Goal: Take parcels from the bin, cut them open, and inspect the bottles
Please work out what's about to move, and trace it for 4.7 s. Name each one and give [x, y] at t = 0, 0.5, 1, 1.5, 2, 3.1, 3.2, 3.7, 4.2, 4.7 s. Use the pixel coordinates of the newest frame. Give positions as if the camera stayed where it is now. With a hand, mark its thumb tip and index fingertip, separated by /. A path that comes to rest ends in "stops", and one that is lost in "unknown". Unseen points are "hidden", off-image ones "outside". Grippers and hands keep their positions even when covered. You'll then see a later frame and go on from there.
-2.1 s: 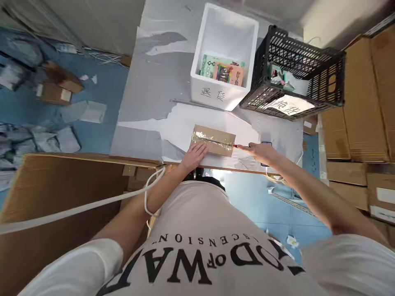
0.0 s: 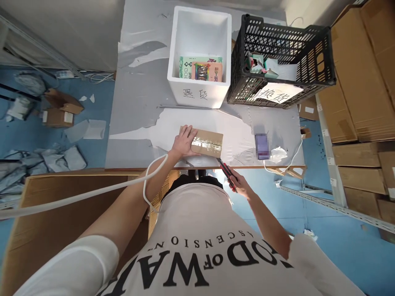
small taped cardboard parcel: [202, 141] [201, 143] [198, 137] [197, 139] stops
red and black utility knife: [226, 173] [234, 165] [216, 125] [208, 119] [210, 162] [223, 143] [222, 147] [224, 149] [237, 156] [227, 142]
left hand: [201, 156]/[197, 130] [186, 130]/[184, 121] [183, 149]/[179, 146] [187, 156]/[180, 153] [193, 118]/[194, 113] [190, 143]/[191, 129] [195, 147]/[192, 128] [198, 151]/[193, 129] [198, 150]/[193, 128] [189, 150]/[196, 145]
right hand: [230, 175]/[227, 164] [234, 163]/[234, 163] [220, 124]/[218, 123] [214, 123]/[214, 122] [215, 165]/[215, 160] [226, 148]/[229, 141] [225, 154]/[230, 144] [228, 160]/[228, 148] [237, 163]/[241, 154] [230, 148]/[235, 139]

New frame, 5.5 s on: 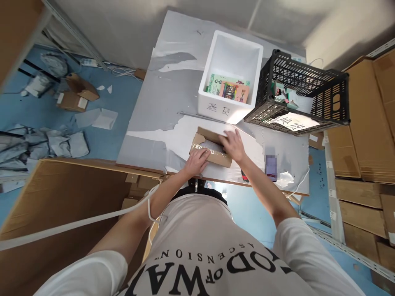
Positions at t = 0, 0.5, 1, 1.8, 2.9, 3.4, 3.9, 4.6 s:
small taped cardboard parcel: [212, 147] [226, 159] [229, 167] [222, 161] [215, 149] [217, 156] [219, 212] [219, 212]
white foam sleeve: [213, 146] [213, 146] [213, 146] [213, 146] [207, 148] [207, 148] [228, 157] [231, 179]
peach card pack with colorful print: hidden hidden hidden hidden hidden hidden [237, 155] [226, 160]
left hand: [208, 163]/[211, 153] [194, 159]/[198, 139] [191, 153]/[201, 143] [204, 164]/[196, 140] [205, 165]/[197, 143] [205, 165]/[197, 143] [200, 150]/[196, 136] [221, 160]/[216, 161]
right hand: [223, 142]/[218, 136] [218, 164]/[217, 162] [225, 159]/[222, 160] [226, 163]/[234, 148] [211, 149]/[213, 143] [212, 150]/[215, 144] [248, 155]/[249, 148] [267, 168]/[268, 166]

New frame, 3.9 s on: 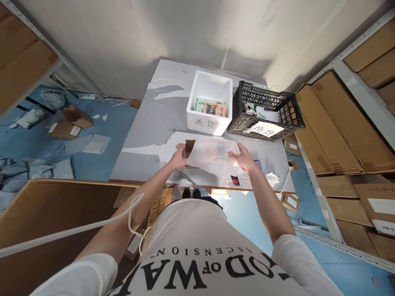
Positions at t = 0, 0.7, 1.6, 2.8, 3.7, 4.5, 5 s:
white foam sleeve: [212, 154] [214, 165] hidden [152, 161] stops
peach card pack with colorful print: [221, 155] [211, 157] [219, 156] [212, 161] [213, 161] [214, 159] [216, 131]
left hand: [190, 157]/[186, 145] [205, 154]/[203, 159] unknown
right hand: [228, 153]/[230, 148] [244, 160]/[245, 160] [226, 156]/[223, 151] [221, 155]/[218, 151] [217, 147]/[212, 148] [217, 144]/[215, 147] [227, 120]/[226, 123]

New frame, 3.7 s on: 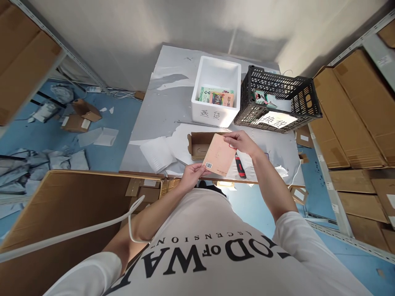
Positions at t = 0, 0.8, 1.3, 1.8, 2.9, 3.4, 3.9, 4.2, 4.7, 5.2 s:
small taped cardboard parcel: [201, 146] [201, 146] [201, 146] [201, 146] [210, 142] stops
red and black utility knife: [240, 167] [240, 167] [240, 167] [240, 167] [240, 167] [240, 167] [240, 167] [240, 165] [239, 163] [224, 139]
white foam sleeve: [158, 154] [158, 154] [158, 154] [158, 150] [181, 156] [185, 151] [184, 152] [181, 147] stops
peach card pack with colorful print: [220, 155] [221, 152] [223, 122] [222, 99] stops
left hand: [207, 167]/[209, 167] [210, 168]/[211, 165] [205, 161]/[207, 161] [175, 159]/[160, 153] [196, 160]/[194, 157] [196, 166]/[193, 160] [193, 166]/[192, 161] [195, 162]/[191, 156] [198, 153]/[191, 151] [198, 153]/[191, 152]
right hand: [224, 139]/[219, 140] [224, 136]/[222, 140] [236, 110]/[234, 114] [231, 99]/[233, 97] [221, 158]/[223, 157] [227, 157]/[226, 160] [224, 163]/[226, 159] [233, 152]/[231, 155] [237, 160]/[239, 160] [231, 148]/[227, 138]

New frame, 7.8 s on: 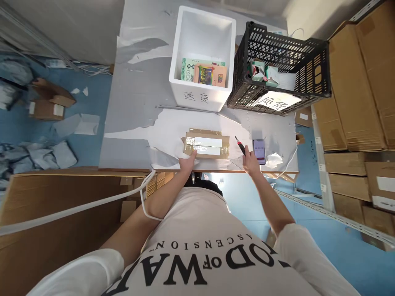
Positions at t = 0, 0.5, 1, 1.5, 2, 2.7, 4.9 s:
small taped cardboard parcel: [207, 145] [205, 149] [249, 215] [228, 189] hidden hidden hidden
red and black utility knife: [241, 147] [235, 152] [235, 152] [235, 152] [235, 152] [235, 152] hidden
white foam sleeve: [173, 146] [173, 145] [230, 184] hidden hidden hidden hidden
left hand: [195, 150]/[189, 148] [191, 156]/[186, 151] [241, 201]/[237, 190] [215, 176]/[214, 162] [144, 185]/[134, 175] outside/[86, 292] unknown
right hand: [245, 155]/[248, 146] [232, 161]/[226, 154] [257, 236]/[244, 227] [247, 188]/[245, 184] [210, 144]/[210, 138] [115, 183]/[117, 173] [160, 207]/[160, 203]

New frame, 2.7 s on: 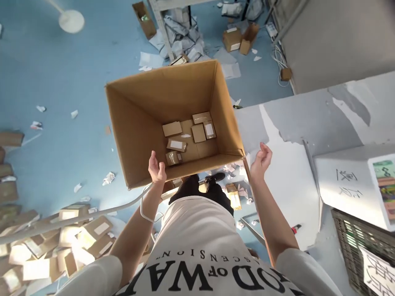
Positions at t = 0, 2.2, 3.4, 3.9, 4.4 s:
right hand: [262, 152]/[263, 145] [186, 158]/[188, 156] [180, 161]/[182, 155] [180, 156]/[181, 154] [179, 150]/[182, 154]

